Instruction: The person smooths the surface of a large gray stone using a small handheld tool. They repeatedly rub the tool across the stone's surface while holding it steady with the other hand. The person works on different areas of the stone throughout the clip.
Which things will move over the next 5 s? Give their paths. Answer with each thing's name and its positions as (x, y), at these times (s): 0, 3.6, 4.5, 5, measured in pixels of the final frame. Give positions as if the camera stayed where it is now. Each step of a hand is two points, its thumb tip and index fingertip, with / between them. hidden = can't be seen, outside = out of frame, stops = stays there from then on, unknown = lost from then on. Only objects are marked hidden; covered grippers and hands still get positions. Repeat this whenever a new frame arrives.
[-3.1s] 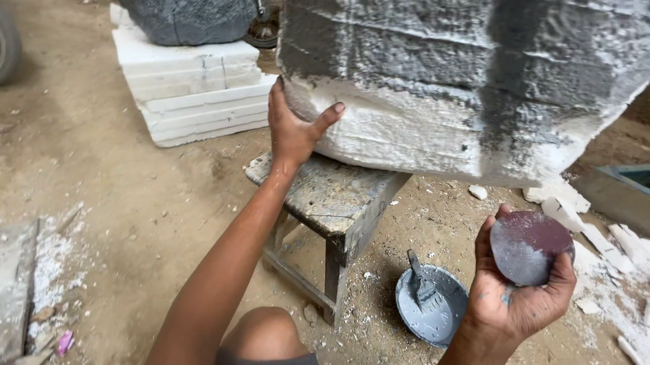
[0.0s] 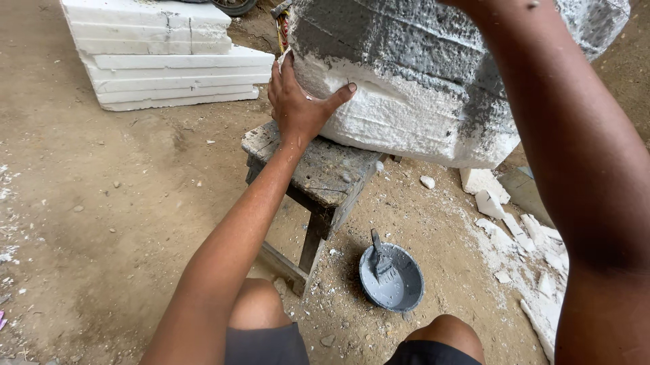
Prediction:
large gray-coated foam stone with white base: (432, 71) (457, 67) (414, 69) (410, 70)
left hand: (352, 93)/(284, 58) (348, 92)/(281, 58) (350, 91)/(283, 58) (337, 92)/(278, 52)

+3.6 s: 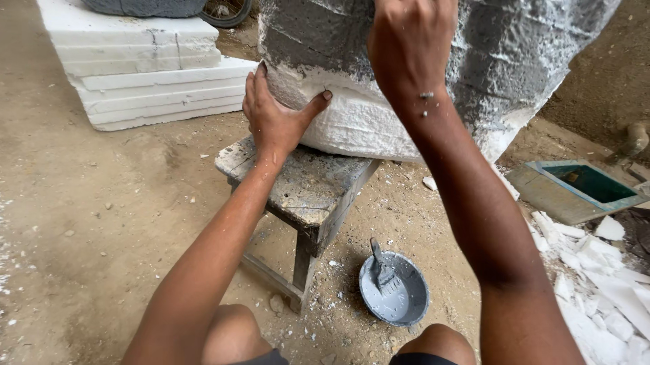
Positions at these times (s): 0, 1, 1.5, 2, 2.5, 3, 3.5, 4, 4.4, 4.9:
round sanding disc: hidden hidden (545, 160) (471, 198) (487, 203) outside outside outside outside (430, 132)
large gray-coated foam stone with white base: (447, 66) (401, 70) (396, 73) (396, 62) (391, 38) (396, 31) outside stops
left hand: (329, 101)/(256, 69) (330, 99)/(258, 69) (315, 101)/(250, 63) (304, 105)/(241, 63) (288, 145)/(231, 108) (307, 153)/(253, 114) (237, 125)/(220, 126) outside outside outside

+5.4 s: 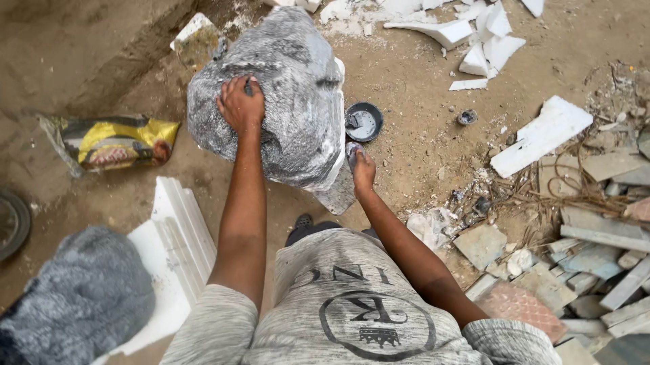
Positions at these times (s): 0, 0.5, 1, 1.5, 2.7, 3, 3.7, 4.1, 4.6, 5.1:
round sanding disc: (353, 154) (343, 142) (348, 140) (318, 109) (339, 113) (331, 118) (332, 120) (319, 115) (311, 114) (309, 117)
large gray-coated foam stone with white base: (272, 99) (260, 92) (258, 88) (260, 91) (259, 85) (251, 79) (252, 79) (246, 80) (239, 83) (239, 82)
left hand: (253, 82)/(249, 78) (231, 74)/(230, 70) (223, 57)/(220, 58) (225, 81)/(224, 79) (190, 58)/(191, 61) (176, 49)/(179, 52) (180, 54)/(187, 59) (174, 52)/(179, 49) (166, 54)/(172, 52) (164, 61)/(169, 57)
right hand: (359, 145)/(352, 144) (348, 135)/(341, 133) (349, 137)/(346, 135) (315, 102)/(319, 102) (339, 112)/(335, 112) (332, 119)/(329, 119) (332, 123)/(330, 120) (323, 115)/(320, 114) (315, 115)/(313, 115) (311, 116)/(310, 116)

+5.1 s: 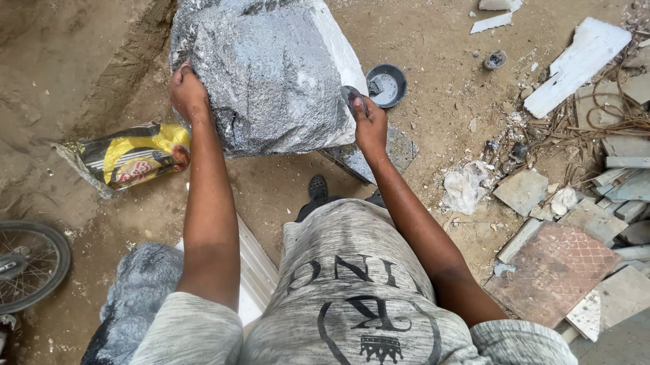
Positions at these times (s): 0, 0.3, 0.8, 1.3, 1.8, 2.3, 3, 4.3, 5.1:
round sanding disc: (352, 98) (347, 86) (305, 90) (312, 76) (313, 65) (322, 51) (317, 60) (319, 57) (319, 63)
large gray-coated foam stone with white base: (264, 73) (265, 79) (276, 85) (275, 81) stops
left hand: (185, 66)/(187, 60) (189, 75)/(191, 68) (207, 93)/(207, 86) (209, 100)/(210, 92) (215, 109)/(213, 100) (220, 117)/(218, 108) (235, 117)/(232, 107) stops
right hand: (356, 98)/(351, 97) (349, 89)/(346, 88) (308, 90)/(305, 82) (313, 78)/(312, 73) (314, 60)/(314, 60) (322, 58)/(317, 56) (321, 56)/(321, 59) (327, 52)/(321, 52) (331, 55)/(323, 55)

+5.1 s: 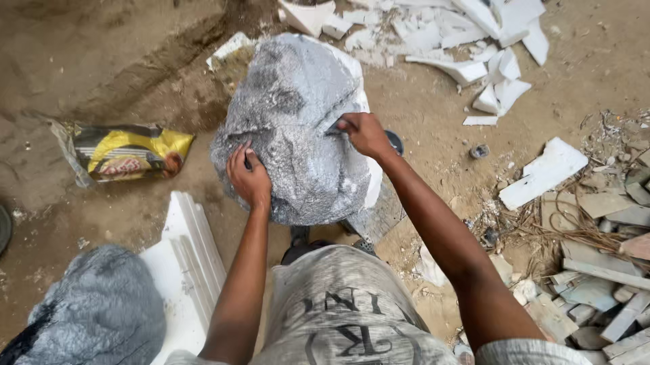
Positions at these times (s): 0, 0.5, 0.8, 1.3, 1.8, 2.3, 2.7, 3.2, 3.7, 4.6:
round sanding disc: (336, 126) (344, 124) (328, 131) (340, 129) (345, 117) (346, 119) (346, 114) (336, 123) (343, 112) (335, 125)
right hand: (348, 122)/(341, 120) (346, 123)/(340, 124) (335, 130)/(332, 131) (339, 123)/(336, 122) (345, 113)/(344, 112) (350, 115)/(348, 117) (344, 107)/(348, 115) (340, 120)/(341, 126) (344, 103)/(348, 113) (339, 123)/(337, 127)

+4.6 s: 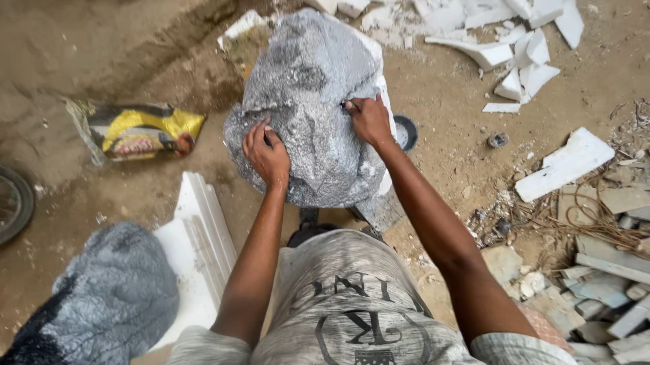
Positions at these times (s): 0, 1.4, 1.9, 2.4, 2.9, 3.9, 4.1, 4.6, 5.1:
round sanding disc: (345, 105) (339, 92) (338, 57) (332, 50) (334, 35) (316, 69) (311, 12) (318, 54) (299, 44)
large gray-coated foam stone with white base: (310, 112) (304, 111) (301, 117) (298, 104) (293, 107) (299, 116) stops
left hand: (267, 128)/(267, 120) (257, 124)/(255, 118) (251, 113)/(250, 105) (246, 125)/(245, 115) (235, 132)/(237, 122) (249, 144)/(249, 135) (252, 142)/(252, 132) (258, 135)/(258, 125) (262, 143)/(261, 134)
right hand: (349, 103)/(347, 107) (347, 83)/(346, 85) (337, 50)/(339, 51) (333, 43)/(329, 40) (335, 32)/(335, 40) (323, 58)/(325, 63) (313, 12)/(312, 19) (321, 52)/(313, 54) (302, 54)/(300, 57)

